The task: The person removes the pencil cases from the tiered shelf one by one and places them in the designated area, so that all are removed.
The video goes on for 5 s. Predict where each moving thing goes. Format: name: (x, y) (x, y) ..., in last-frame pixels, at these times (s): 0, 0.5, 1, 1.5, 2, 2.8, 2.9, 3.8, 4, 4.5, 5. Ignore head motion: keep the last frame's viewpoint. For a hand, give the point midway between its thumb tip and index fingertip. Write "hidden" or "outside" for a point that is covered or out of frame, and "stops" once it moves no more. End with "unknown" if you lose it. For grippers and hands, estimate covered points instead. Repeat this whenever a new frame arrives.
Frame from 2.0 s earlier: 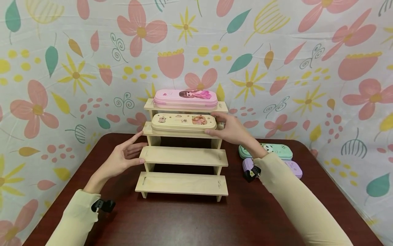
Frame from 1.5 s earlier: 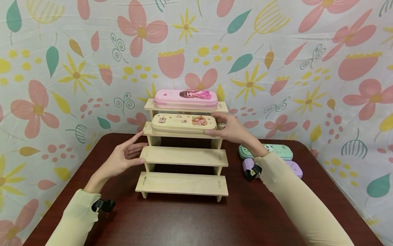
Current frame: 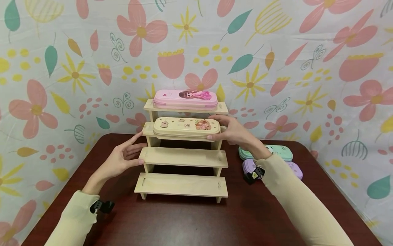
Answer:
yellow pencil case with bears: (187, 126) (187, 127) (190, 132) (194, 139) (200, 145) (220, 156) (223, 157) (251, 172) (261, 175) (282, 183) (287, 191)
right hand: (214, 127) (214, 128) (217, 132) (222, 138) (230, 145) (249, 156) (252, 158) (282, 172) (292, 175) (312, 184) (316, 190)

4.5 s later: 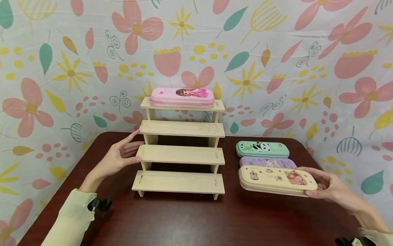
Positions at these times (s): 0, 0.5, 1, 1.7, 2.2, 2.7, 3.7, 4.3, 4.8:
yellow pencil case with bears: (278, 180) (283, 188) (281, 188) (279, 186) (278, 185) stops
right hand: (307, 180) (311, 186) (309, 186) (306, 185) (302, 183) (302, 183) (302, 181) (306, 177) (293, 167)

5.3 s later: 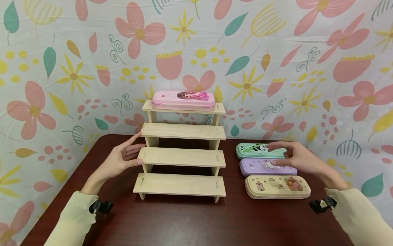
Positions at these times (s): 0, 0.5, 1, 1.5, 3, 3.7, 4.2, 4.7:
right hand: (275, 156) (253, 136) (236, 116) (224, 106) (212, 99) (212, 99) (212, 100) (215, 102)

